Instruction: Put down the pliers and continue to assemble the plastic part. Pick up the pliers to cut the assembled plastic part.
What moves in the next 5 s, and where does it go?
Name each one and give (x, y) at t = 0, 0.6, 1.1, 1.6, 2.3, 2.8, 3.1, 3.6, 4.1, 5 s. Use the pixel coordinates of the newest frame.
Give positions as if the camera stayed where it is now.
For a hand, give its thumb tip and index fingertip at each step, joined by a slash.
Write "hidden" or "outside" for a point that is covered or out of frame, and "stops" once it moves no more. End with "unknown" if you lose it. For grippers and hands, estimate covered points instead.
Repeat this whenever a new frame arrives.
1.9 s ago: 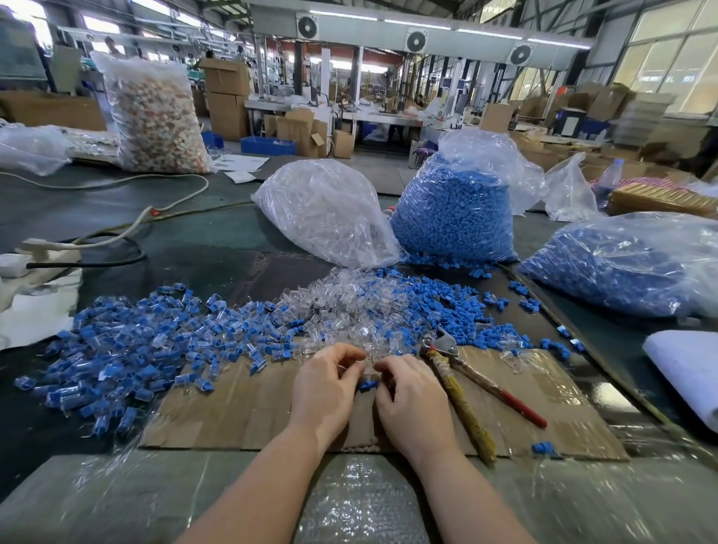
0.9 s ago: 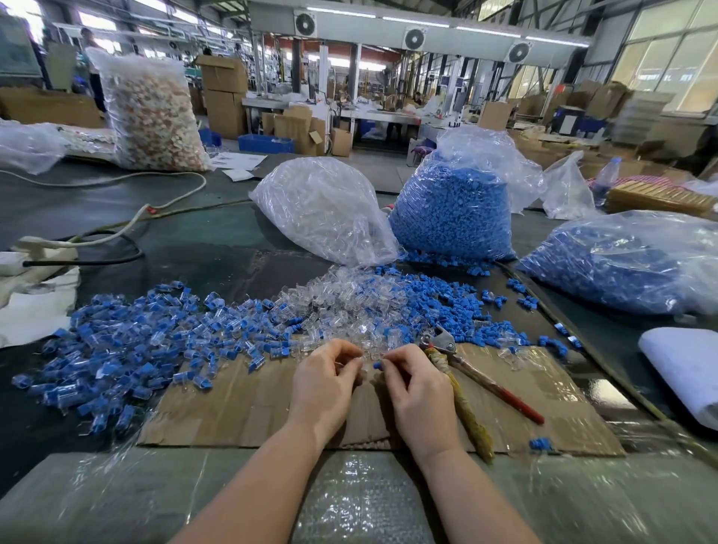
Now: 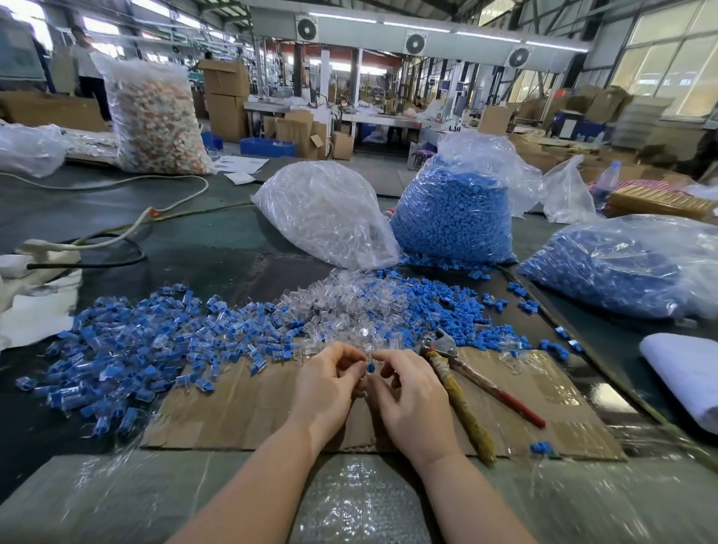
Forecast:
pliers with red and yellow handles: (453, 381) (453, 381) (451, 374) (420, 359) (395, 384) (394, 383) (397, 383) (393, 381) (462, 362) (463, 370)
small blue plastic insert: (370, 368) (372, 370) (366, 357) (361, 351) (358, 349) hidden hidden hidden hidden hidden
small clear plastic housing: (369, 360) (370, 364) (363, 355) (358, 350) (355, 349) (355, 350) (356, 352) (355, 351) (358, 355) hidden
left hand: (361, 364)/(367, 362) (369, 367)/(368, 362) (360, 360)/(361, 356) (356, 356)/(356, 351) (351, 355)/(352, 349) (350, 356)/(353, 350) (350, 356)/(353, 351) (350, 355)/(354, 347) (350, 354)/(358, 347) (263, 317)/(267, 312)
right hand: (370, 375)/(369, 357) (373, 380)/(366, 358) (435, 374)/(483, 355) (417, 354)/(429, 381) (403, 408)/(407, 408) (398, 401)/(402, 401) (399, 397)/(403, 401) (387, 402)/(386, 406) (446, 363)/(472, 349) (404, 357)/(396, 343)

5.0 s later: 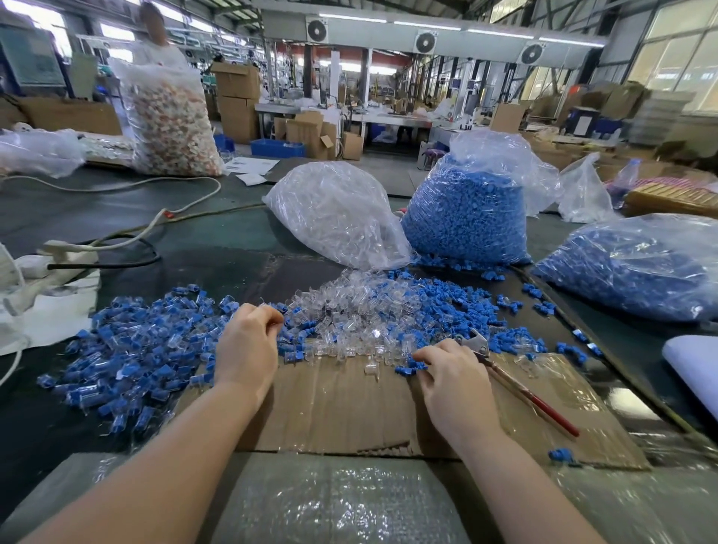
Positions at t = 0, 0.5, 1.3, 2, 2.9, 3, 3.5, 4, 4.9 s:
pliers with red and yellow handles: (496, 372) (496, 372) (496, 372) (496, 372) (496, 372) (496, 372) (477, 371) (458, 354) (404, 376)
small blue plastic insert: (404, 370) (398, 369) (386, 369) (386, 370) (385, 371) (385, 370) (378, 357) (372, 347) (365, 347)
small clear plastic housing: (371, 368) (372, 361) (380, 363) (381, 364) (383, 365) (382, 365) (377, 355) (369, 346) (363, 346)
left hand: (275, 318)/(279, 313) (392, 360)/(376, 348) (377, 365)/(384, 352) (379, 366)/(387, 358) (385, 370)/(388, 363) (384, 370)/(386, 362) (376, 360)/(377, 352) (368, 349)/(367, 341) (363, 347)/(363, 341)
right hand: (417, 360)/(408, 345) (410, 363)/(404, 364) (389, 368)/(394, 373) (390, 366)/(396, 373) (379, 375)/(381, 368) (378, 377)/(380, 367) (460, 368)/(507, 352) (454, 348)/(463, 371) (411, 401)/(409, 396)

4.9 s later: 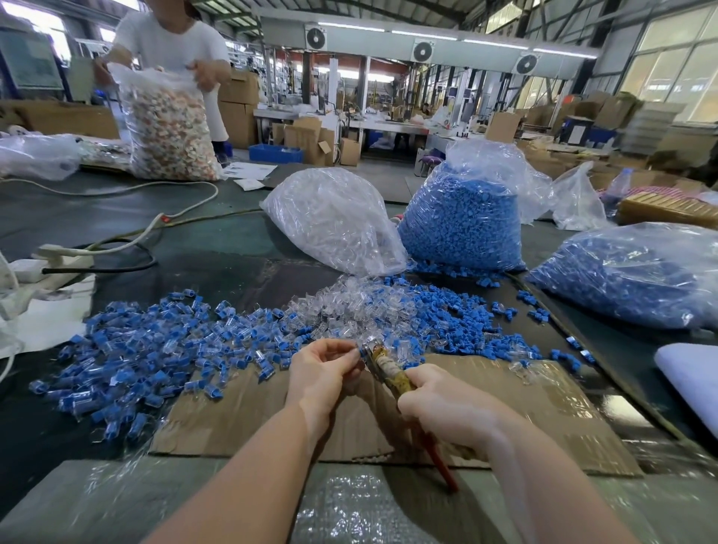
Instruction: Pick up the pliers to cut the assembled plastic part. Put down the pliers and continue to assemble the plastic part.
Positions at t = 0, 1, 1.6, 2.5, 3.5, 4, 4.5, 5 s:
pliers with red and yellow handles: (398, 382) (458, 379) (472, 383) stops
small clear plastic housing: (359, 352) (304, 329) hidden hidden hidden hidden hidden hidden
small blue plastic insert: hidden hidden hidden (395, 370) (389, 372) (385, 372) stops
left hand: (359, 353)/(359, 347) (298, 328)/(303, 322) (343, 343)/(342, 330) (378, 366)/(378, 359) (379, 377)/(375, 353) stops
right hand: (406, 407)/(405, 402) (444, 382)/(462, 373) (417, 362)/(419, 351) (400, 367)/(402, 377) (393, 371)/(402, 383) (388, 373)/(399, 385) (381, 376)/(394, 390) (372, 386)/(375, 370)

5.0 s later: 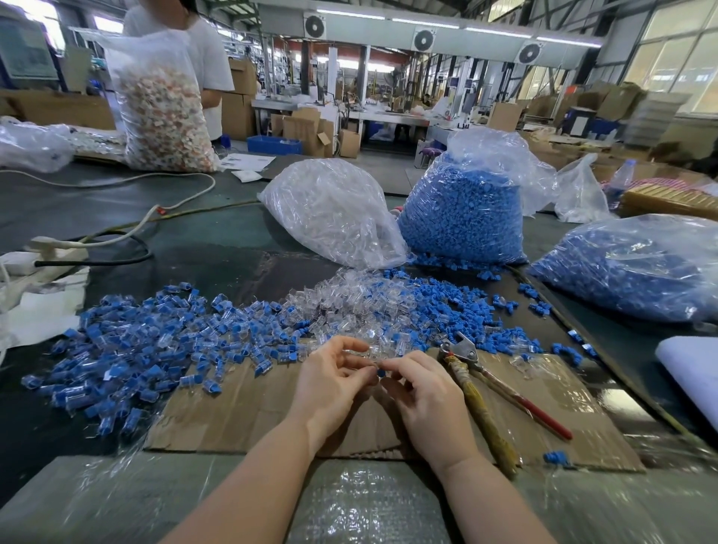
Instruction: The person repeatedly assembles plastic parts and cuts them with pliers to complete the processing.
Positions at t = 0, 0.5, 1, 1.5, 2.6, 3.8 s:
pliers with red and yellow handles: (470, 387) (470, 387) (470, 387) (471, 382) (425, 387) (463, 375)
small blue plastic insert: (380, 371) (382, 373) (382, 374) (378, 367) (372, 343) hidden
small clear plastic housing: (377, 365) (378, 368) (379, 367) (374, 363) (370, 341) hidden
left hand: (375, 372)/(371, 350) (377, 373)/(373, 352) (378, 375)/(373, 353) (374, 369)/(367, 348) (367, 344)/(352, 326) (241, 327)/(258, 308)
right hand: (371, 382)/(374, 366) (377, 378)/(390, 382) (377, 380)/(382, 364) (463, 378)/(494, 374) (414, 403)/(414, 402) (441, 375)/(473, 359)

